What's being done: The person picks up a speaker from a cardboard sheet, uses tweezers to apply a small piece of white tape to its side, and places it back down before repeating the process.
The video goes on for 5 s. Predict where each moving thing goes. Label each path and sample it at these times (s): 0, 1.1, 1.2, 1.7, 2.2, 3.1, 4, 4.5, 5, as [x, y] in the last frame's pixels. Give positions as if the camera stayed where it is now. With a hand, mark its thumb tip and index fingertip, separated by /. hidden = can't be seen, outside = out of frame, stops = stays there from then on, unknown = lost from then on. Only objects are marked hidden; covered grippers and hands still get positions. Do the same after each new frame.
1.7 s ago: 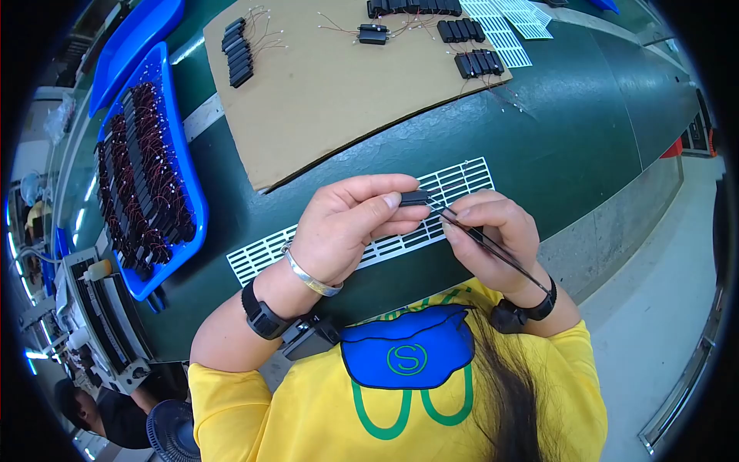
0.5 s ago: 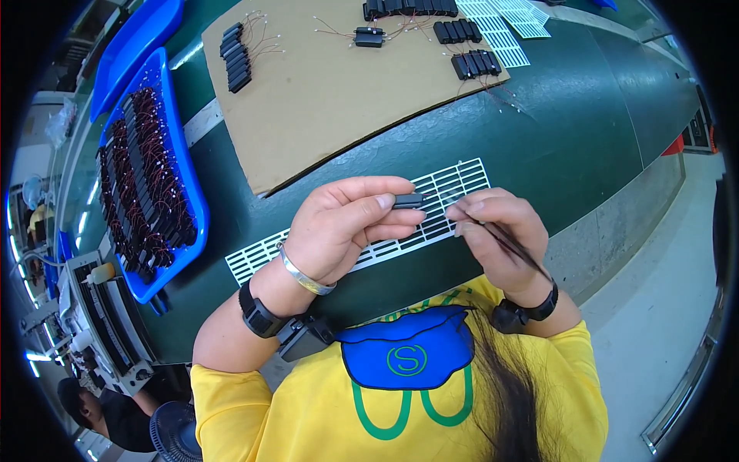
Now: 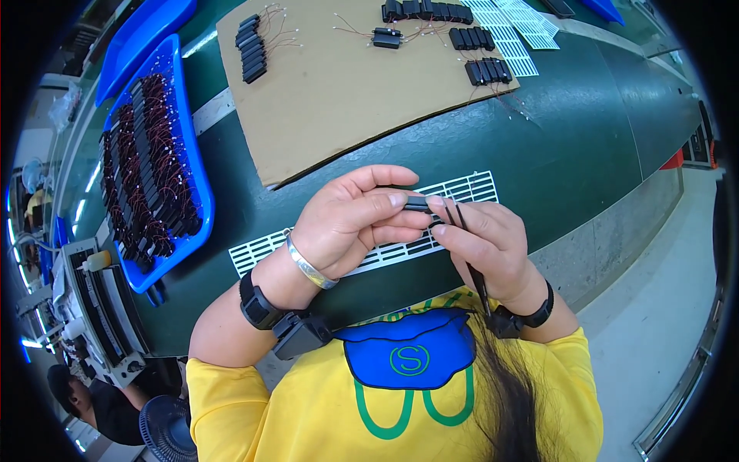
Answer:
black tweezers: [469, 256] [489, 244] [491, 243] [493, 237] [531, 235] [503, 219] [499, 221] [500, 224] [503, 215]
small black wired speaker: [417, 203] [436, 223] [436, 224] [437, 222] [434, 210] [253, 85] stops
small black wired speaker: [387, 38] [387, 38] [387, 38] [387, 38] [387, 38] [387, 38] [390, 38] [390, 49] [385, 137]
left hand: [394, 192]/[412, 176] [413, 214]/[426, 207] [412, 213]/[426, 208] [414, 214]/[423, 208] [411, 209]/[419, 193] [242, 96]/[242, 81] [365, 48]/[374, 36] [370, 71]/[375, 57] [359, 141]/[369, 120]

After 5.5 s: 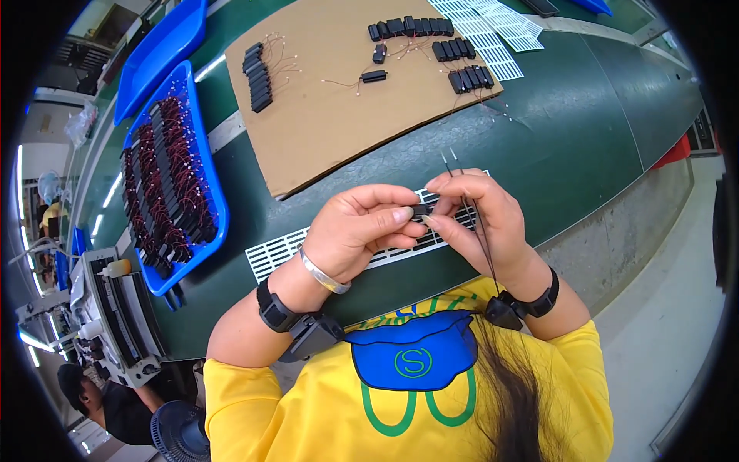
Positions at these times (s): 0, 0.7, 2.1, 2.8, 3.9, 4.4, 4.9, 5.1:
black tweezers: [476, 219] [504, 251] [490, 246] [503, 256] [503, 218] stops
small black wired speaker: [419, 211] [402, 186] hidden [419, 199] [415, 196] stops
left hand: [398, 208]/[412, 194] [393, 191]/[399, 174] unknown
right hand: [440, 217]/[445, 192] [468, 240]/[470, 217] [446, 238]/[455, 232] [469, 264]/[480, 252] [465, 215]/[474, 207] stops

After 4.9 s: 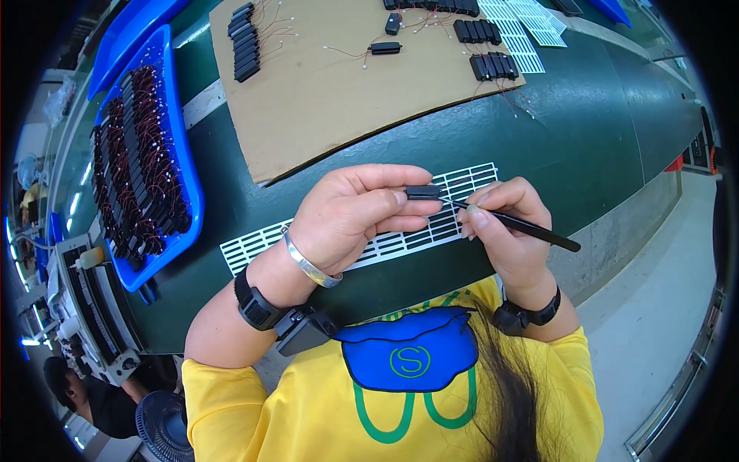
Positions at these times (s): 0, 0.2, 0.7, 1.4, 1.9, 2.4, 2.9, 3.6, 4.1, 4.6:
black tweezers: [516, 224] [516, 225] [515, 228] [502, 257] [481, 237] [484, 239] [492, 231] [479, 241] [488, 238] [510, 232]
small black wired speaker: [421, 193] [422, 194] [422, 197] [418, 202] [429, 215] [435, 215] [438, 218] [441, 225] [437, 230] [261, 98]
right hand: [477, 213]/[485, 208] [476, 213]/[485, 208] [472, 217]/[483, 211] [465, 232]/[480, 225] [447, 228]/[461, 212] [454, 226]/[466, 212] [457, 223]/[462, 198] [446, 232]/[459, 216] [454, 237]/[470, 215] [485, 225]/[494, 201]

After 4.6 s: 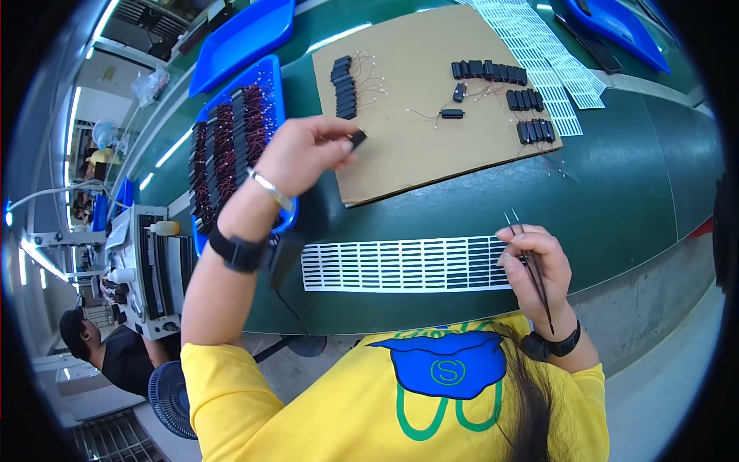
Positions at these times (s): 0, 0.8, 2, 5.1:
black tweezers: [531, 268] [527, 270] [532, 308] [532, 278]
small black wired speaker: [356, 140] [346, 128] stops
small black wired speaker: [451, 113] [453, 112] [465, 218] [469, 230]
left hand: [353, 149]/[358, 138] [430, 127]/[438, 121] [455, 220]/[457, 210] [461, 233]/[470, 218]
right hand: [513, 261]/[519, 240] [508, 258]/[512, 244] [503, 290]/[510, 279] [506, 279]/[516, 271]

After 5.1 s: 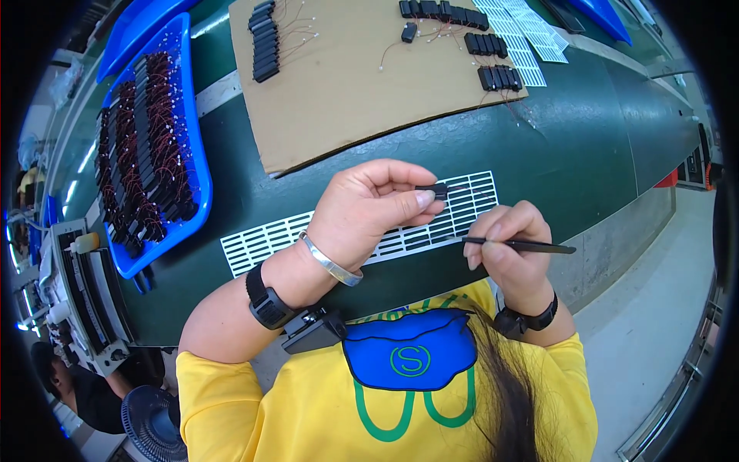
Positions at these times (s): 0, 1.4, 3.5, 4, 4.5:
black tweezers: [517, 245] hidden [522, 223] stops
left hand: [423, 196]/[430, 177] [419, 206]/[432, 186] [411, 198]/[431, 184] stops

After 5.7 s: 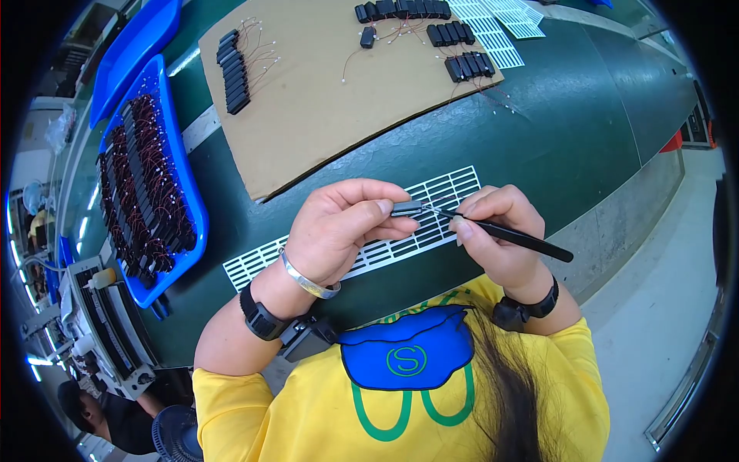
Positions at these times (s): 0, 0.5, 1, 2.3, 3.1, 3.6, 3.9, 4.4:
black tweezers: [508, 234] [460, 263] [470, 243] [488, 238] [509, 230] [490, 225] stops
small black wired speaker: hidden [404, 208] [420, 224] [423, 230] [245, 111] stops
small black wired speaker: [368, 37] [368, 37] [368, 37] [368, 37] [368, 37] [364, 35] [373, 75] hidden
right hand: [463, 223]/[473, 217] [439, 243]/[435, 237] [436, 229]/[446, 218] [449, 246]/[469, 215] [478, 231]/[484, 203] [455, 225]/[465, 201] [463, 223]/[467, 204] [446, 236]/[458, 208]

